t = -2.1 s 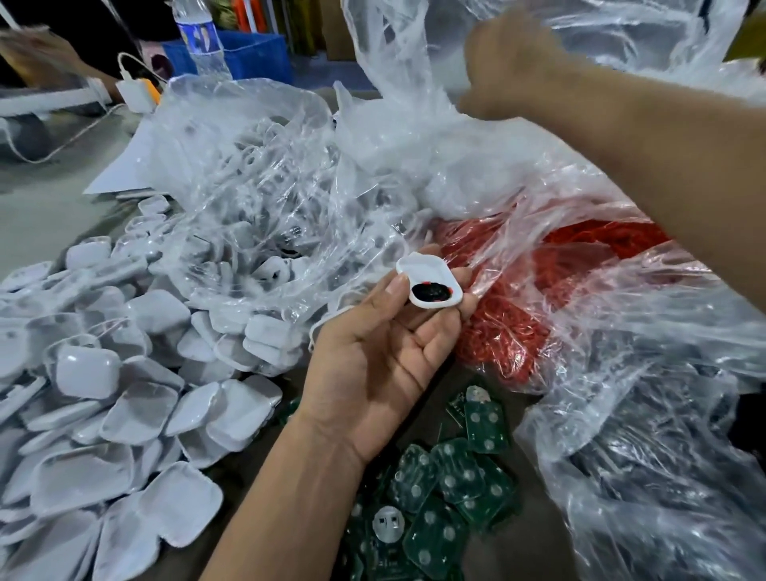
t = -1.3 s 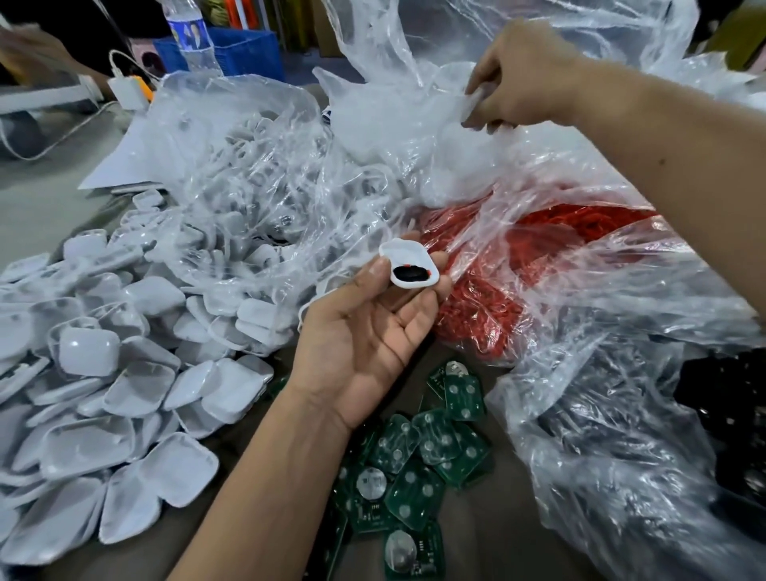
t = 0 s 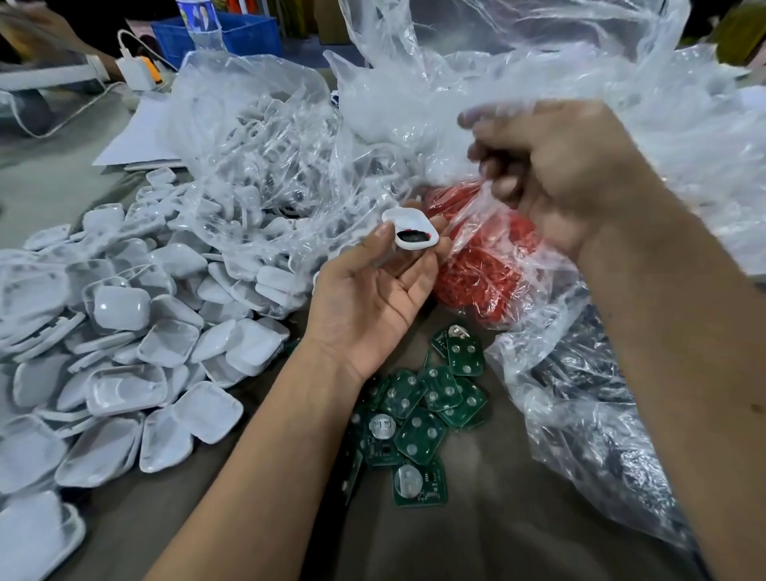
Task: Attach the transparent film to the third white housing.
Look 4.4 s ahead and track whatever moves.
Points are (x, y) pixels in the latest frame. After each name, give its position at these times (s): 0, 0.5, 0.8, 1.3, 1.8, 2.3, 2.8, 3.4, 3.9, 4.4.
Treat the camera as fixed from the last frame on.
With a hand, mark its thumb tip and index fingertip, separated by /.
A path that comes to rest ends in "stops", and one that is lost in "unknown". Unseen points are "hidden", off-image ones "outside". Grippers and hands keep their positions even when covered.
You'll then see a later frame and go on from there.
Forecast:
white housing with black and red window: (410, 229) (387, 225) (393, 231) (433, 262) (438, 270) (440, 269) (437, 259) (431, 257) (429, 255) (420, 245)
transparent film: (493, 114) (462, 245) (469, 236) (453, 235) (441, 262) (441, 267) (436, 257) (432, 255) (430, 253) (420, 244)
left hand: (398, 230)/(423, 216) (372, 228)/(396, 216) (380, 234)/(402, 219) (417, 254)/(450, 250) (426, 259)/(451, 253) (429, 261)/(454, 260) (424, 258)/(453, 247) (422, 256)/(440, 242) (420, 254)/(441, 241) (404, 248)/(435, 232)
right hand: (475, 140)/(465, 137) (452, 268)/(442, 260) (471, 242)/(459, 243) (463, 229)/(474, 222) (448, 247)/(460, 246) (440, 254)/(454, 248) (463, 234)/(456, 228) (451, 241)/(444, 232) (450, 245)/(441, 250) (489, 209)/(479, 211)

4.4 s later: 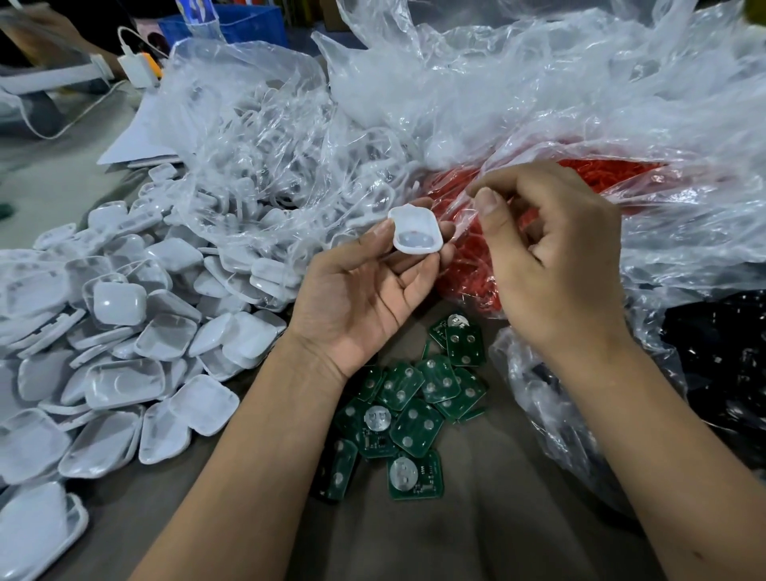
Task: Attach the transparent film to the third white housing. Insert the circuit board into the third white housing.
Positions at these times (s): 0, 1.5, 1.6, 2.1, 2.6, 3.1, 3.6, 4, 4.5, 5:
white housing with black and red window: (415, 230) (381, 206) (380, 206) (410, 228) (414, 236) (421, 246) (428, 248) (426, 250) (427, 251) (418, 246)
transparent film: (415, 229) (381, 205) (380, 205) (411, 227) (415, 235) hidden hidden hidden hidden hidden
green circuit board: hidden (459, 210) (454, 209) (478, 185) (472, 193) (432, 239) (431, 246) (428, 248) (430, 250) (420, 245)
left hand: (398, 234)/(432, 216) (361, 211)/(393, 190) (360, 214)/(394, 190) (409, 252)/(411, 201) (422, 263)/(417, 217) (443, 277)/(416, 229) (449, 281)/(422, 233) (449, 283)/(423, 235) (450, 281)/(423, 236) (445, 273)/(420, 230)
right hand: (487, 189)/(476, 191) (462, 216)/(456, 203) (458, 218)/(461, 204) (484, 201)/(488, 180) (468, 206)/(489, 187) (445, 219)/(448, 218) (444, 225)/(445, 223) (441, 230)/(444, 228) (440, 234)/(445, 231) (432, 239)/(430, 230)

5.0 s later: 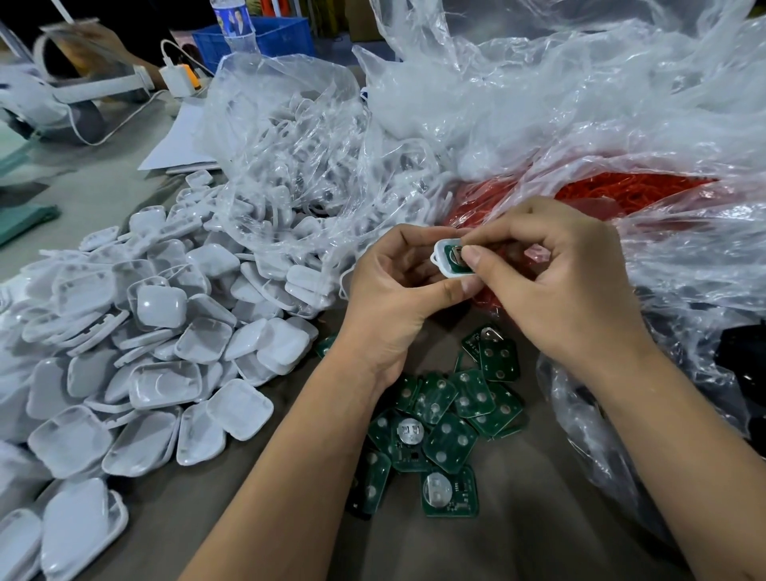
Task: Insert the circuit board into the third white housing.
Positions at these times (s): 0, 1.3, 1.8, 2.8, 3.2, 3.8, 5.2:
white housing with black and red window: (454, 258) (467, 267) (468, 268) (473, 258) (474, 265) (469, 258) (336, 181)
green circuit board: (456, 256) (466, 268) (467, 269) (474, 262) (477, 269) (473, 263) (334, 177)
left hand: (481, 285)/(456, 242) (451, 262)/(488, 246) (453, 261)/(489, 248) (467, 265)/(493, 229) (466, 265)/(488, 233) (459, 262)/(476, 235) (320, 190)/(347, 177)
right hand: (468, 251)/(467, 242) (466, 262)/(474, 243) (468, 266)/(473, 243) (479, 242)/(476, 228) (484, 253)/(472, 239) (470, 245)/(480, 235) (364, 344)/(359, 320)

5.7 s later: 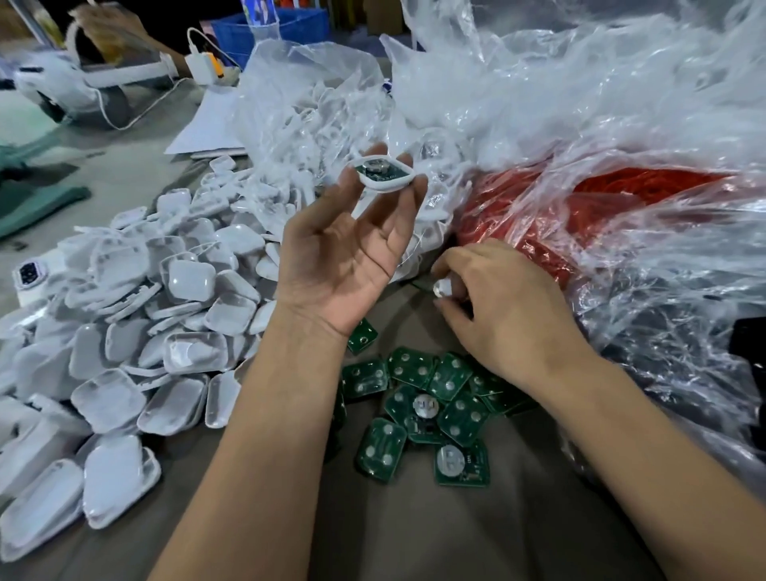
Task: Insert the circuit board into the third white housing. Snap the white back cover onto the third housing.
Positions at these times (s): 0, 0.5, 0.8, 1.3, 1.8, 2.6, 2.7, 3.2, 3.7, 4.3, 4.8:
white housing with black and red window: (383, 174) (385, 178) (390, 180) (392, 182) (391, 181) (430, 200) (438, 204) (454, 215) (464, 229) (495, 248) (497, 251)
green circuit board: (382, 170) (384, 174) (388, 176) (391, 178) (391, 177) (433, 199) (442, 203) (459, 214) (469, 228) (505, 256) hidden
white back cover: (446, 287) (452, 319) (468, 335) (471, 335) (505, 270) (531, 232) (541, 222) (563, 224) (524, 212) (506, 232) (501, 246)
left hand: (363, 180)/(393, 162) (380, 184)/(398, 160) (381, 184)/(402, 162) (393, 187)/(407, 165) (390, 188)/(408, 162) (434, 220)/(432, 172) (442, 230)/(438, 180) (456, 246)/(448, 191) (456, 254)/(454, 204) (496, 274)/(484, 222) (502, 281)/(494, 230)
right hand: (435, 297)/(435, 276) (457, 331)/(427, 294) (457, 316)/(435, 271) (455, 320)/(452, 309) (494, 254)/(470, 249) (515, 225)/(548, 230) (527, 221)/(570, 225) (544, 245)/(549, 219) (534, 207)/(535, 186) (515, 211)/(519, 202) (506, 231)/(513, 226)

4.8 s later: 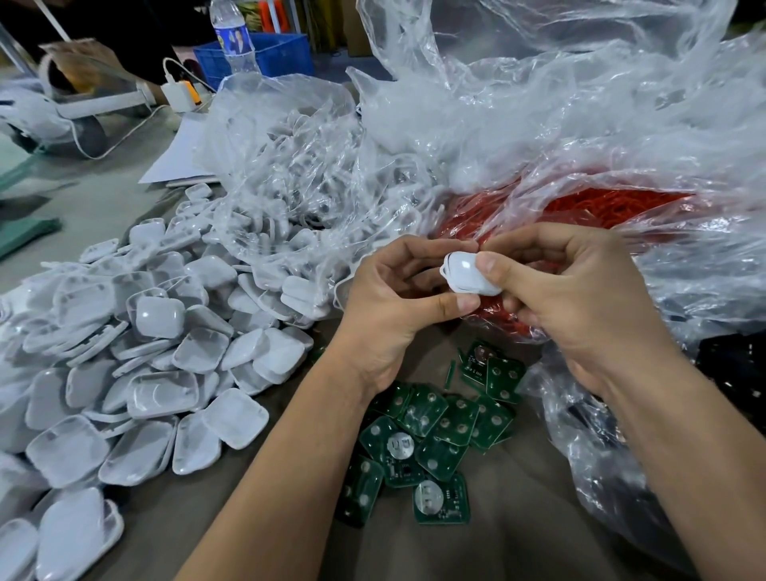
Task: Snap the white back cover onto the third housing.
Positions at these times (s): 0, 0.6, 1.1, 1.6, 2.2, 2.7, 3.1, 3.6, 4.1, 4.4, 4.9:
white housing with black and red window: (469, 277) (477, 273) (467, 282) (467, 289) (456, 273) (459, 279) (454, 288) (438, 281) (466, 260) (457, 270) (460, 285)
white back cover: (473, 272) (479, 268) (469, 277) (468, 285) (456, 269) (459, 276) (454, 284) (438, 277) hidden hidden hidden
left hand: (476, 307)/(465, 256) (472, 289)/(470, 245) (465, 289)/(458, 264) (464, 287)/(458, 275) (444, 271)/(438, 261) (451, 271)/(451, 266) (448, 285)/(442, 279) (428, 269)/(420, 277) (443, 258)/(452, 261) (434, 261)/(449, 273) (443, 250)/(461, 291)
right hand: (478, 257)/(484, 252) (485, 257)/(494, 256) (469, 268)/(482, 262) (468, 272)/(485, 273) (463, 267)/(472, 255) (465, 266)/(468, 256) (460, 278)/(466, 270) (432, 304)/(437, 272) (483, 245)/(458, 275) (472, 257)/(452, 276) (467, 257)/(454, 300)

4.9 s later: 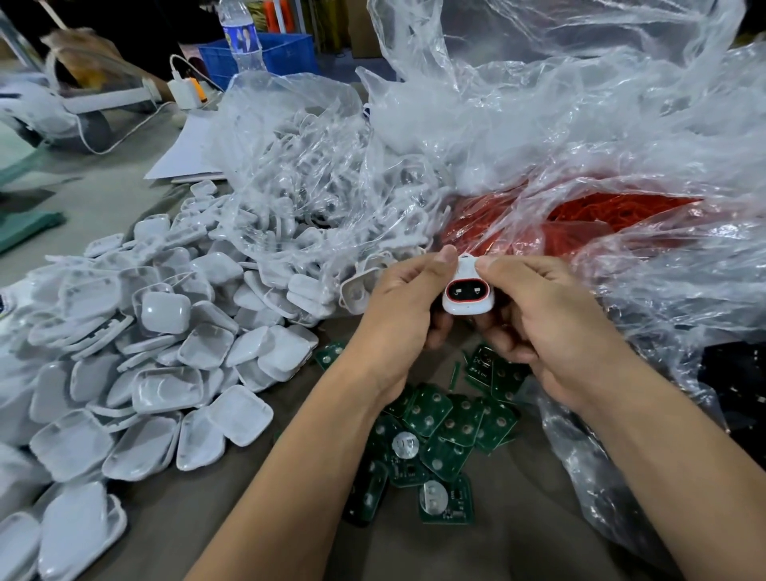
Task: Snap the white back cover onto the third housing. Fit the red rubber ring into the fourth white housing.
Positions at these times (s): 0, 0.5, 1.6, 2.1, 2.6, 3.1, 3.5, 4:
white plastic housing shell: hidden hidden hidden hidden (296, 353) (315, 336) (411, 292) (533, 282)
left hand: (450, 251)/(468, 292) (459, 244)/(477, 286) (444, 180)/(458, 229) (463, 176)/(459, 226) (243, 179)/(277, 219) (253, 177)/(289, 211) (399, 205)/(388, 240) (514, 258)/(521, 274)
right hand: (474, 258)/(461, 301) (484, 257)/(461, 317) (512, 57)/(499, 55) (526, 138)/(525, 159) (309, 357)/(315, 342) (319, 321)/(342, 333) (420, 281)/(423, 294) (596, 288)/(632, 321)

